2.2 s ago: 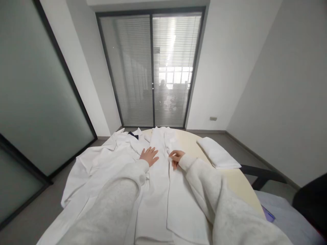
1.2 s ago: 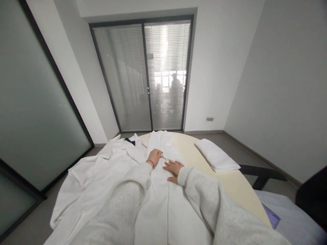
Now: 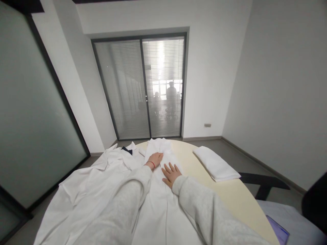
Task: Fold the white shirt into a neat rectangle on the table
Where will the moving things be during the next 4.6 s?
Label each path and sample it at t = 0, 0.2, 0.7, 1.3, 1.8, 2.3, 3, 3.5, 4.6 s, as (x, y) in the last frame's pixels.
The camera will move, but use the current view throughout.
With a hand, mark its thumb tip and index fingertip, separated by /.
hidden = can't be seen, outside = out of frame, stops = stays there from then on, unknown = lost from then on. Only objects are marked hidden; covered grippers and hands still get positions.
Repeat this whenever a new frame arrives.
white shirt: (163, 192) (162, 187) (162, 187) (161, 180) (161, 180) (162, 183) (165, 188) (166, 196) (165, 202)
left hand: (162, 155)/(163, 154) (162, 152)/(163, 153) (160, 154)/(159, 154) (154, 158)/(155, 154) (148, 152)/(148, 152) (150, 154)/(151, 151) (152, 160)/(153, 160) (146, 169)/(149, 171) unknown
right hand: (163, 179)/(162, 169) (163, 180)/(161, 170) (163, 180)/(161, 169) (167, 157)/(166, 153) (173, 153)/(175, 149) (174, 153)/(173, 152) (180, 158)/(176, 155) (181, 171)/(178, 166) (179, 168)/(177, 162)

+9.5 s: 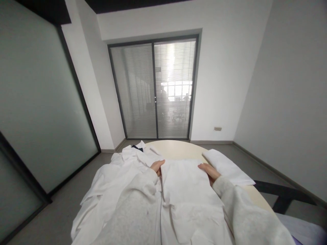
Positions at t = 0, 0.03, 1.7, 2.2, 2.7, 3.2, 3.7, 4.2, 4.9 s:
white shirt: (188, 193) (188, 193) (189, 192) (188, 193) (184, 187) (185, 187) (186, 188) (185, 184) (188, 186)

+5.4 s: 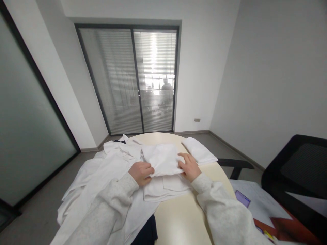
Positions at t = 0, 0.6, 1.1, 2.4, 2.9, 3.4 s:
left hand: (152, 177)/(153, 174) (154, 179)/(151, 180) (147, 165)/(148, 173) (151, 156)/(150, 149) (149, 158)/(140, 153) (149, 159)/(145, 154)
right hand: (183, 170)/(180, 168) (170, 194)/(163, 172) (172, 185)/(168, 183) (170, 158)/(170, 149) (171, 163)/(179, 153) (175, 161)/(176, 150)

